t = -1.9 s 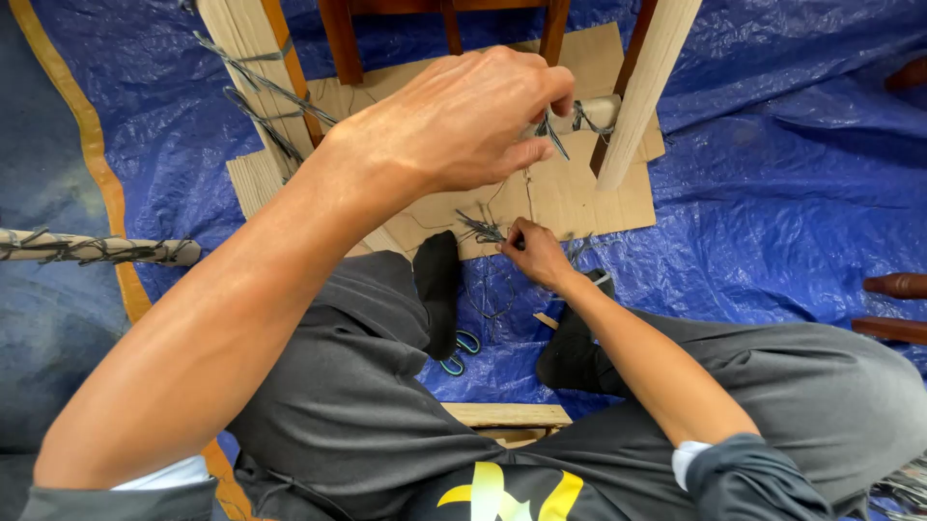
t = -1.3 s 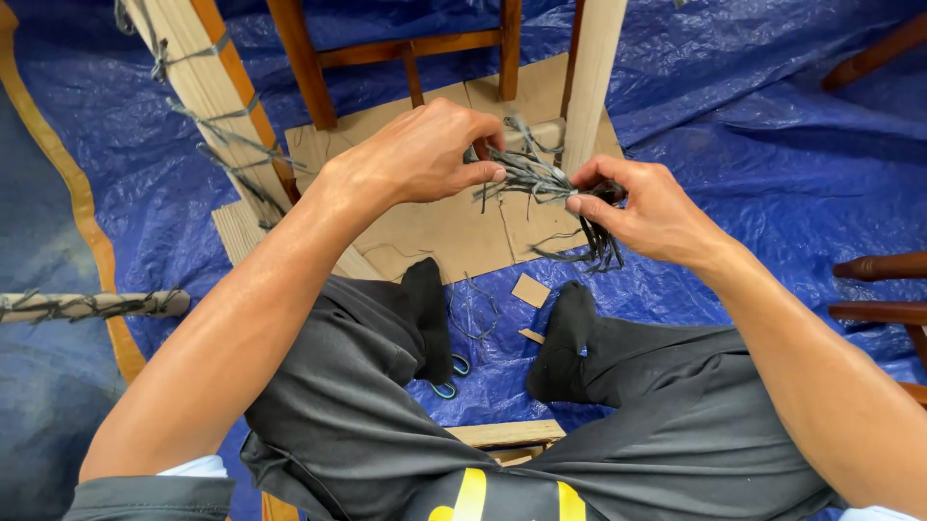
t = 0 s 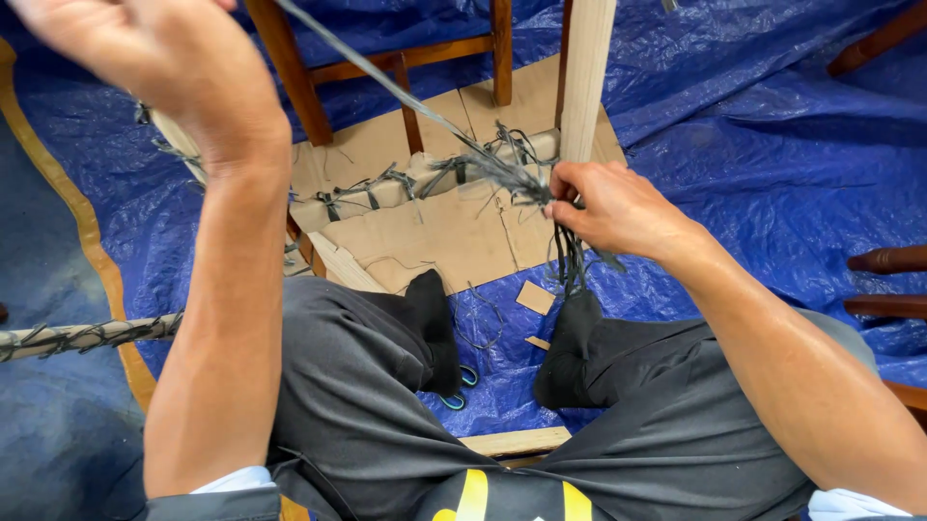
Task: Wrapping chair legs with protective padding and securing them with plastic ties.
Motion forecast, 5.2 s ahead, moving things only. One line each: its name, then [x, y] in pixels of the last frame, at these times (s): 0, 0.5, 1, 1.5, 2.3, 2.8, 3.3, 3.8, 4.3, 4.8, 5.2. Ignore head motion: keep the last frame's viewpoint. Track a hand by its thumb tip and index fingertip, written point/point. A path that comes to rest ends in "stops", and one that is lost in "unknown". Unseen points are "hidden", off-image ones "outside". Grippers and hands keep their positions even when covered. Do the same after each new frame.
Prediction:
bundle of grey plastic ties: [547, 203] [489, 134] [484, 168] [494, 163] stops
grey plastic tie strip: [391, 87] [179, 107] [134, 182] [267, 209] [609, 69] outside outside outside [568, 3] outside outside
left hand: outside outside outside outside [514, 65]/[524, 133] [617, 22]/[616, 62] outside outside [565, 39]/[559, 27] outside/[515, 15] outside
right hand: [548, 208]/[562, 201] [476, 118]/[491, 113] [397, 168]/[392, 158] [383, 251]/[396, 270] [613, 185]/[565, 171] [681, 31]/[676, 42] [605, 44]/[590, 38] [525, 50]/[525, 63] [553, 35]/[578, 42] [562, 28]/[574, 43] [582, 14]/[584, 41]

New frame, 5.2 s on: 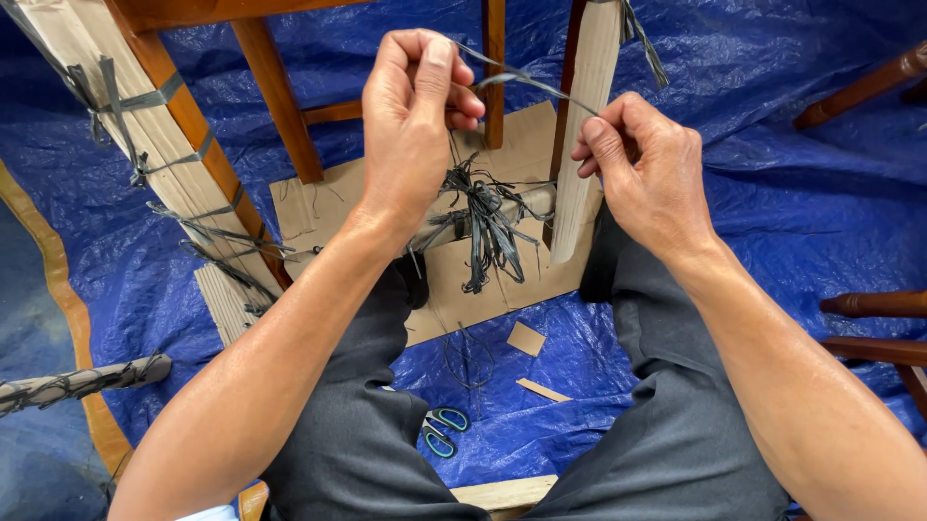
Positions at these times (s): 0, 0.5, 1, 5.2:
grey plastic tie strip: [521, 80] [513, 59] [684, 1] [403, 254]
left hand: [441, 47]/[454, 60] [342, 15]/[366, 32] [3, 77]/[67, 84] outside/[277, 516]
right hand: [586, 120]/[588, 141] [623, 100]/[619, 128] [713, 65]/[696, 90] [448, 279]/[464, 276]

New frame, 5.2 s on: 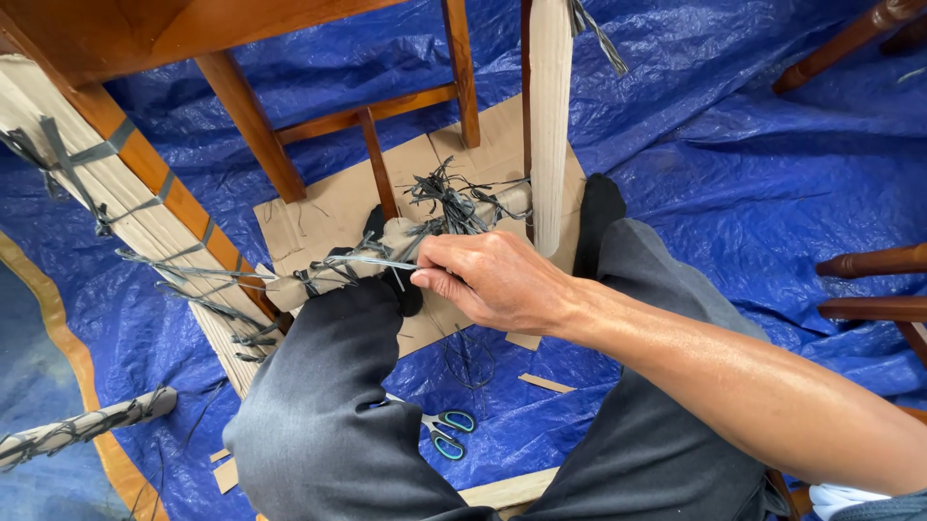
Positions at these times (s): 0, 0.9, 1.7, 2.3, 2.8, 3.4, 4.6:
grey plastic tie strip: [369, 260] [502, 111] [569, 84] [558, 76] [555, 59] [549, 55] [565, 79]
left hand: outside [490, 115]/[493, 110] [481, 59]/[464, 70] [533, 91]/[506, 87] [545, 73]/[538, 63] [580, 123]/[575, 96] [554, 36]/[548, 77]
right hand: [416, 281]/[433, 276] [620, 127]/[616, 133] [597, 97]/[601, 108] [571, 72]/[589, 69] [559, 63]/[557, 51] [561, 72]/[558, 63] [563, 66]/[571, 57]

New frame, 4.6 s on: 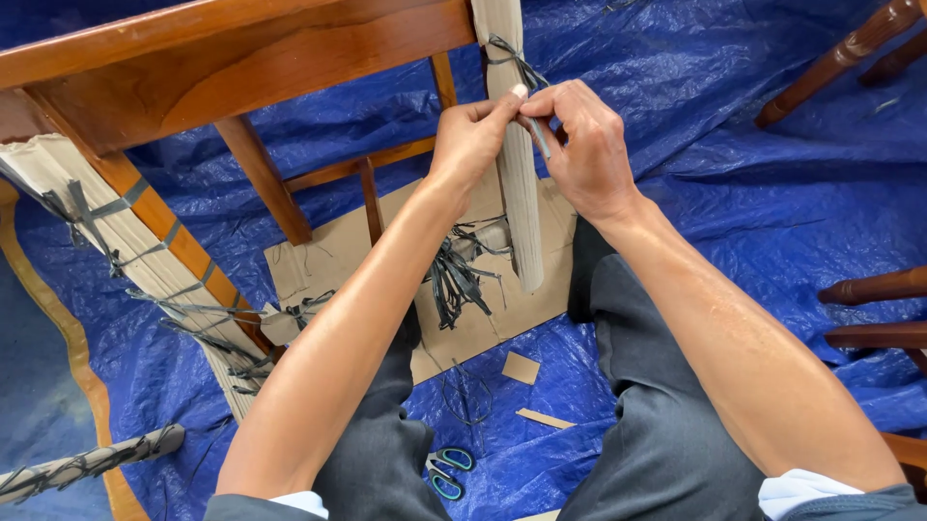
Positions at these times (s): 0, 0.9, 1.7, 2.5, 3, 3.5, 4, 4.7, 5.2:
bundle of grey plastic ties: [455, 275] [455, 275] [455, 275] [455, 275] [455, 275] [455, 275] [455, 275] [455, 275] [431, 257]
grey plastic tie strip: [533, 127] [511, 116] [513, 117] [514, 110] [517, 111] [512, 113] [514, 122] [501, 128] [501, 128]
left hand: [522, 92]/[522, 126] [443, 82]/[455, 111] [480, 90]/[486, 123] [490, 128]/[482, 139] [513, 117]/[507, 113] [509, 108]/[515, 96] [478, 110]/[472, 104] [397, 227]/[423, 213] [420, 235]/[428, 222]
right hand: [527, 117]/[532, 110] [543, 131]/[532, 136] [515, 110]/[518, 105] [532, 96]/[525, 110] [524, 112]/[532, 103] [534, 103]/[536, 97] [548, 140]/[557, 135] [484, 224]/[494, 228] [472, 203]/[486, 208]

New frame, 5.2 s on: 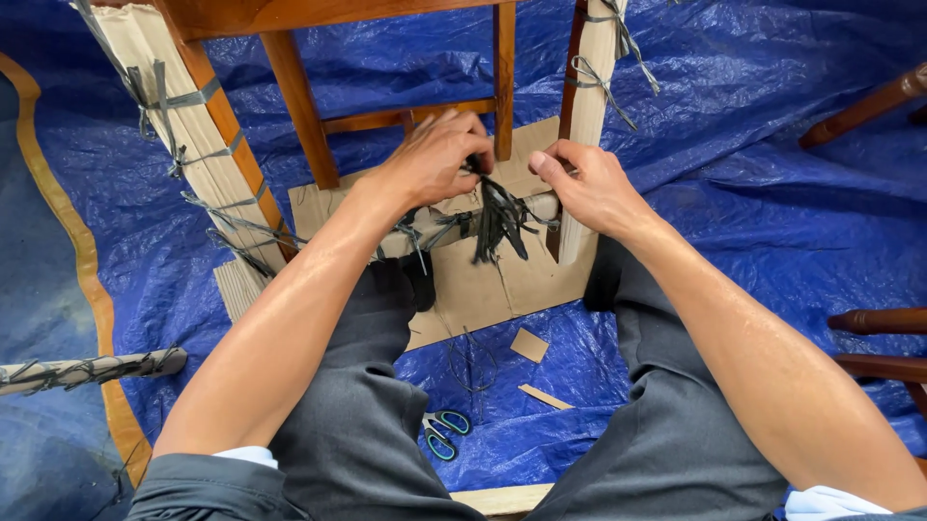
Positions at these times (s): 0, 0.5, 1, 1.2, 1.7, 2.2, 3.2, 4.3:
bundle of grey plastic ties: [494, 205] [524, 160] [515, 160] [511, 161] [511, 163] [509, 174] [523, 223] [526, 229]
grey plastic tie strip: hidden hidden hidden hidden [487, 98] [472, 83] hidden [639, 198]
left hand: [470, 188]/[481, 176] [481, 120]/[502, 74] [480, 80]/[460, 94] [477, 85]/[469, 86] [485, 88]/[477, 95] [465, 61]/[465, 68] unknown
right hand: [534, 161]/[543, 170] [520, 171]/[518, 177] [514, 189]/[515, 187] [512, 191]/[512, 188] [509, 193]/[512, 190] [513, 179]/[515, 191] [528, 230]/[537, 231] [706, 70]/[683, 86]

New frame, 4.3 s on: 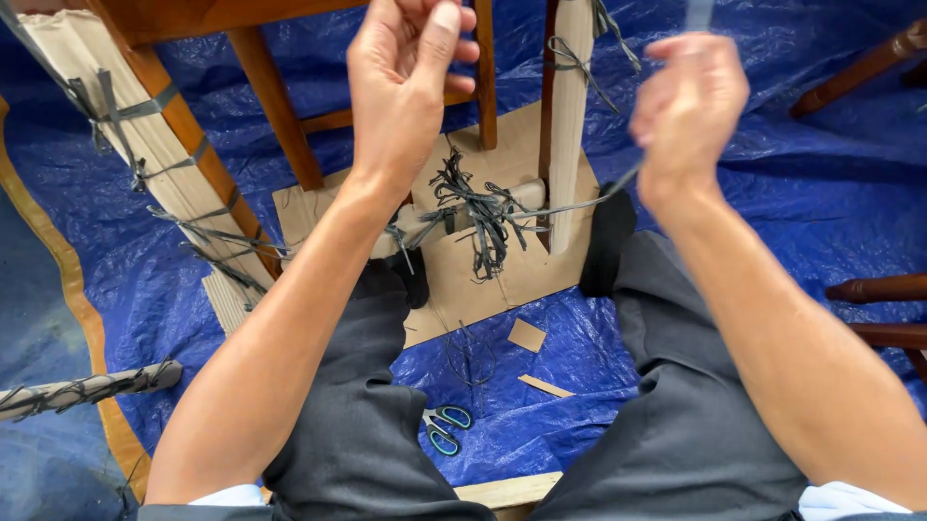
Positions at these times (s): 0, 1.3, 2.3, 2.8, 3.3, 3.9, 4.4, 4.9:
grey plastic tie strip: [616, 185] [534, 97] [545, 121] [579, 127] [589, 125] [589, 117] [584, 113] [599, 114]
left hand: [455, 18]/[460, 11] [480, 106]/[480, 109] [488, 128]/[487, 130] [534, 144]/[526, 148] [606, 126]/[593, 116] [563, 110]/[567, 103] [570, 115]/[563, 114] [562, 105]/[563, 115]
right hand: [678, 47]/[656, 65] [602, 131]/[617, 159] [619, 105]/[632, 122] [588, 123]/[606, 124] [585, 123]/[578, 113] [590, 123]/[586, 107] [593, 116]/[606, 109] [626, 110]/[628, 128]

